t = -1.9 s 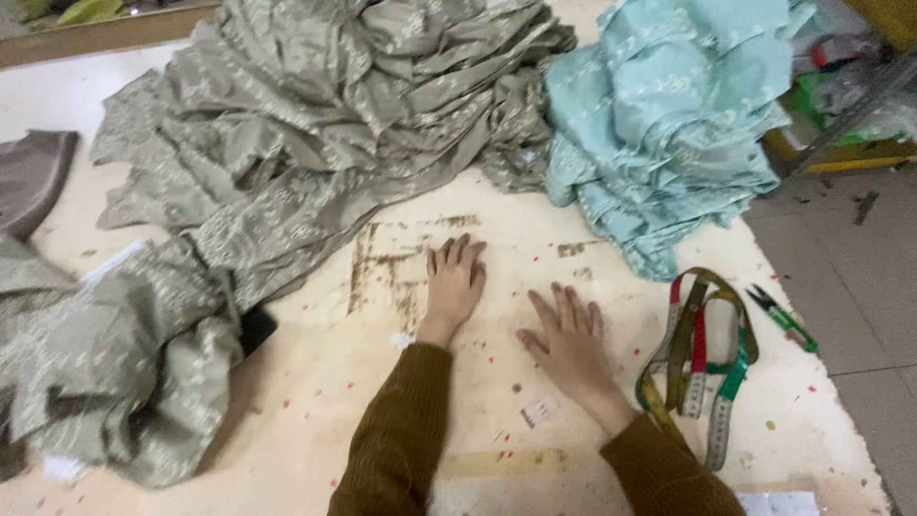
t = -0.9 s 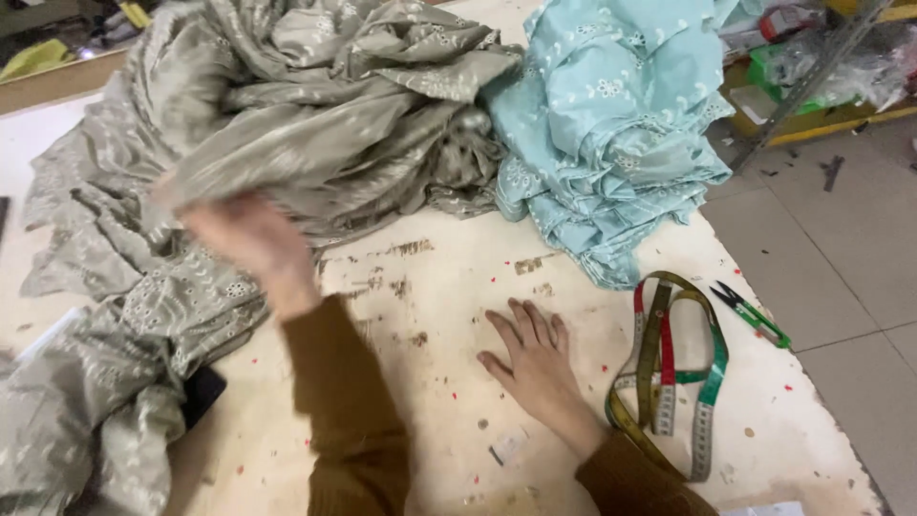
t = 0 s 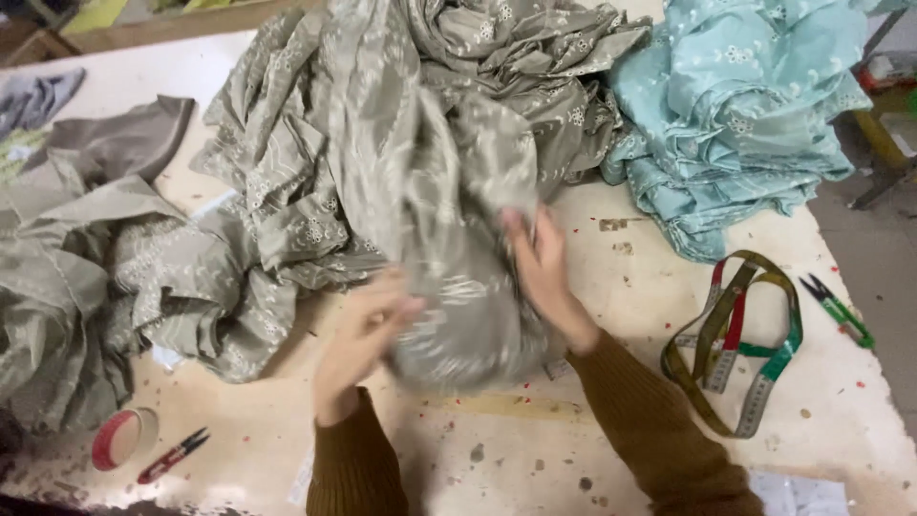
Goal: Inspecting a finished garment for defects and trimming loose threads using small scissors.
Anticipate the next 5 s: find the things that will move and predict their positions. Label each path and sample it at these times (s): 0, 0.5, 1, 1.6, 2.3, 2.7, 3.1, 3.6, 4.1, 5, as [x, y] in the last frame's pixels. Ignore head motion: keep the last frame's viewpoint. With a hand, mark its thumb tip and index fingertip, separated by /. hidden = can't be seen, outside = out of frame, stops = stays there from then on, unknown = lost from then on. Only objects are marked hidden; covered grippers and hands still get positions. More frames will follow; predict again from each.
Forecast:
grey-green embroidered blouse: [451, 244] [565, 427] [611, 341] [623, 277] [623, 277] [623, 277] [584, 356] [526, 347] [547, 353] [481, 383]
large pile of grey-green garments: [358, 122] [358, 122] [416, 114] [436, 76] [402, 83] [390, 94] [386, 114] stops
left hand: [431, 302]/[437, 317] outside/[592, 504] [377, 192]/[331, 174] [419, 118]/[374, 128] [402, 149]/[352, 134] [408, 151]/[379, 136] [502, 283]/[495, 284] [356, 248]/[359, 231] [441, 375]/[451, 376] [303, 382]/[321, 353]
right hand: [505, 218]/[499, 201] [420, 273]/[457, 189] [494, 298]/[483, 268] [532, 142]/[539, 136] [492, 104]/[494, 104] [492, 115]/[496, 97] [590, 277]/[603, 216] [720, 311]/[703, 305] outside/[492, 487] [663, 460]/[610, 413]

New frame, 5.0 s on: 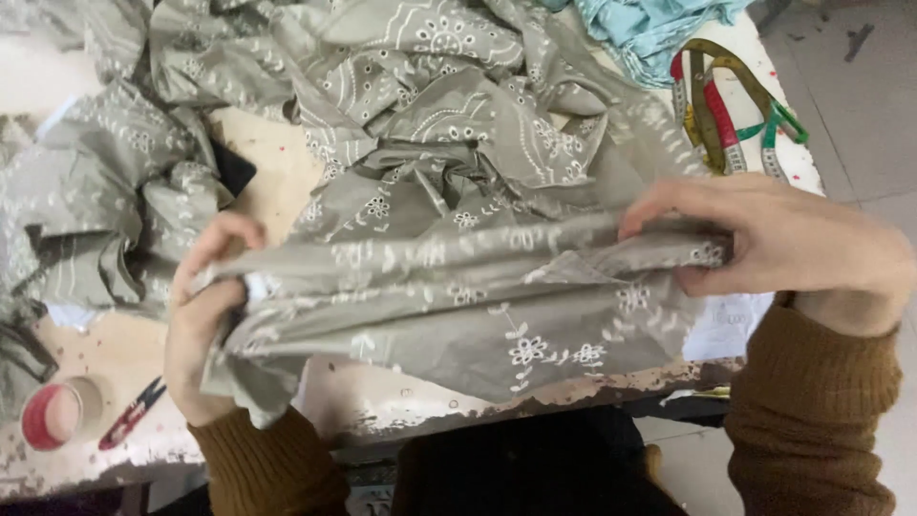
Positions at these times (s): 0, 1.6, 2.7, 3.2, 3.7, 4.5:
grey-green embroidered blouse: [458, 258] [476, 194] [480, 239] [479, 247] [481, 248] [488, 206]
left hand: [263, 286]/[276, 247] [269, 339]/[308, 332] [391, 335]/[381, 323] [452, 337]/[453, 324] [379, 342]/[412, 341] [373, 253]/[384, 264]
right hand: [670, 268]/[620, 233] [820, 213]/[823, 235] [558, 249]/[534, 231] [519, 324]/[508, 316] [599, 310]/[577, 309] [582, 237]/[575, 237]

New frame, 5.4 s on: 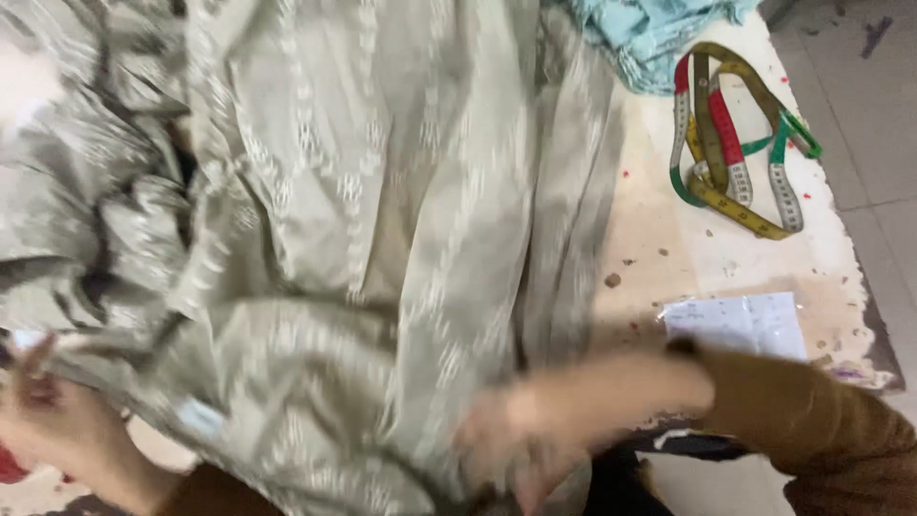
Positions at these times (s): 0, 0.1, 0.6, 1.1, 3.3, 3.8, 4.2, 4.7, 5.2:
grey-green embroidered blouse: [387, 258] [394, 265] [414, 315] [446, 414] [474, 366] [487, 352] [471, 281] [435, 314] [451, 317]
left hand: [40, 398]/[44, 352] [54, 397]/[49, 366] [161, 360]/[127, 328] [355, 511]/[383, 464] [126, 354]/[142, 318] [173, 283]/[189, 294] [125, 136]/[97, 111] [175, 373]/[119, 376] [215, 376]/[233, 362]
right hand: [517, 427]/[455, 418] [487, 313]/[444, 299] [544, 311]/[563, 348] [370, 411]/[258, 335] [904, 306]/[888, 287] unknown

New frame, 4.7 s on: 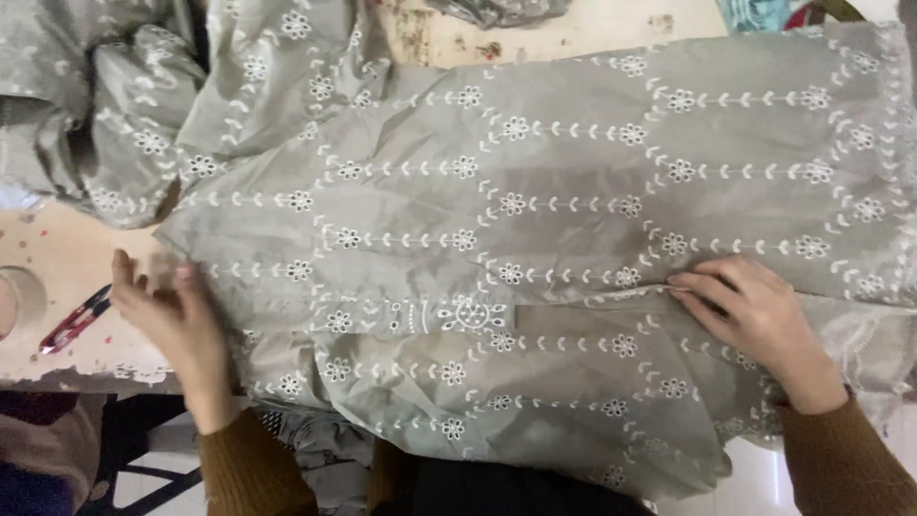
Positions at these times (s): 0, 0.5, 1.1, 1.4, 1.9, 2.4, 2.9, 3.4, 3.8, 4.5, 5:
grey-green embroidered blouse: [480, 251] [493, 257] [490, 245] [485, 242] [447, 253] [483, 249] [525, 238] [528, 208] [533, 199] [538, 192] [540, 194]
left hand: [182, 262]/[119, 254] [229, 274]/[249, 262] [179, 230]/[188, 224] [154, 232]/[131, 205] [142, 243]/[130, 222] [169, 266]/[138, 303] [517, 99]/[517, 81] [501, 95]/[503, 78] [499, 80]/[497, 94] [508, 72]/[511, 67] [531, 60]/[539, 63]
right hand: [677, 296]/[678, 280] [747, 194]/[724, 166] [557, 35]/[556, 31] [568, 42]/[568, 42] [562, 50]/[566, 54] [561, 74]/[552, 65] [545, 93]/[549, 89] [550, 85]/[557, 101] [562, 82]/[570, 105] [548, 72]/[538, 68] [551, 97]/[551, 97]

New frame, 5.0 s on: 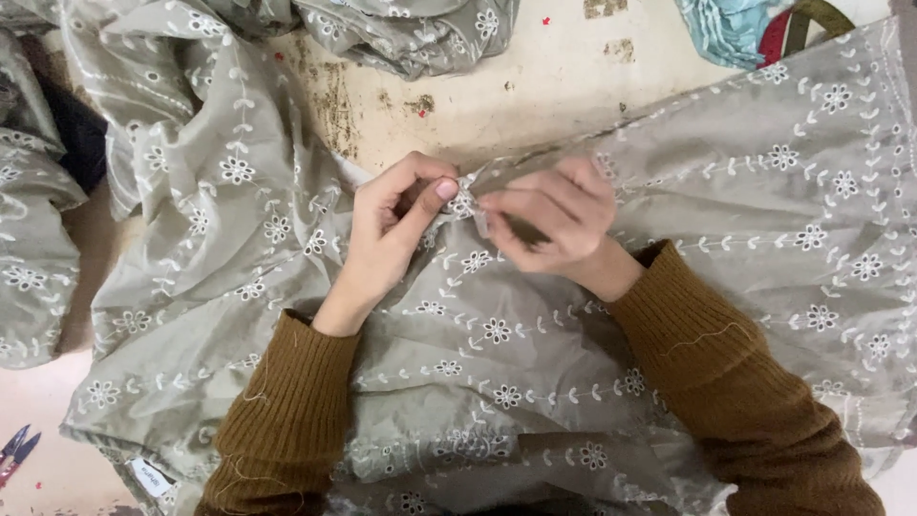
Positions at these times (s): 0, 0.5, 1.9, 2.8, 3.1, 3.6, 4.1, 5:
grey-green embroidered blouse: [487, 337] [485, 336] [494, 345] [497, 360] [506, 351] [504, 347] [506, 355] [480, 287]
left hand: [454, 179]/[466, 180] [443, 169]/[462, 175] [452, 207]/[457, 238] [491, 238]/[471, 195] [484, 256]/[489, 247] [478, 228]/[465, 223] [465, 199]/[459, 207] outside
right hand: [487, 207]/[488, 204] [468, 232]/[461, 218] [511, 217]/[500, 184] [517, 196]/[484, 200] [536, 214]/[504, 228] [528, 205]/[509, 226] [490, 196]/[487, 199] [610, 78]/[608, 80]

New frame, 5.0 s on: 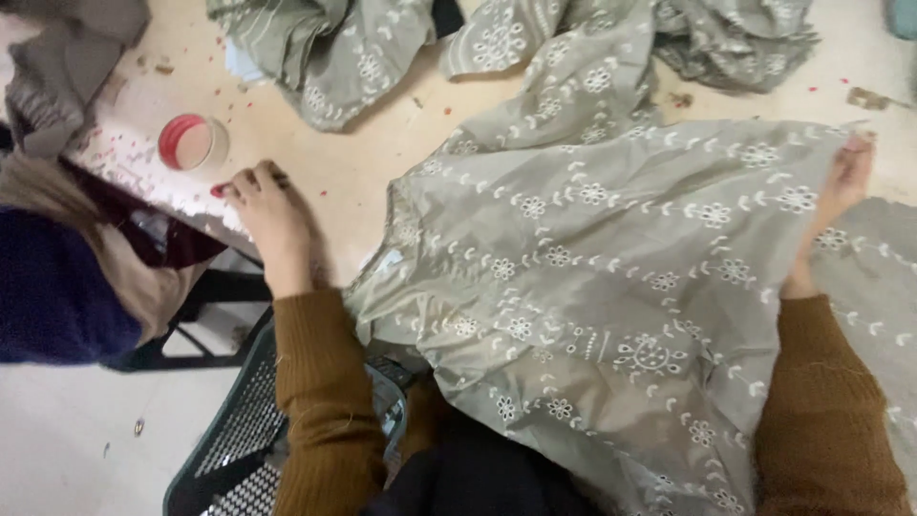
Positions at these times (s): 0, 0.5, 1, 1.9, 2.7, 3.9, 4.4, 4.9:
grey-green embroidered blouse: [616, 272] [666, 282] [696, 290] [673, 293] [692, 287] [680, 283] stops
red thread snips: [251, 185] [500, 148] outside [787, 222] [810, 203] [771, 206] stops
left hand: [269, 192]/[269, 170] [503, 145]/[493, 127] [724, 179]/[709, 173] [706, 223]/[698, 214] [708, 232]/[714, 234] [697, 217]/[702, 215] stops
right hand: [848, 147]/[842, 151] [769, 153]/[772, 97] [844, 156]/[822, 130] [728, 230]/[713, 246] [739, 208]/[726, 218] [724, 228]/[736, 227] stops

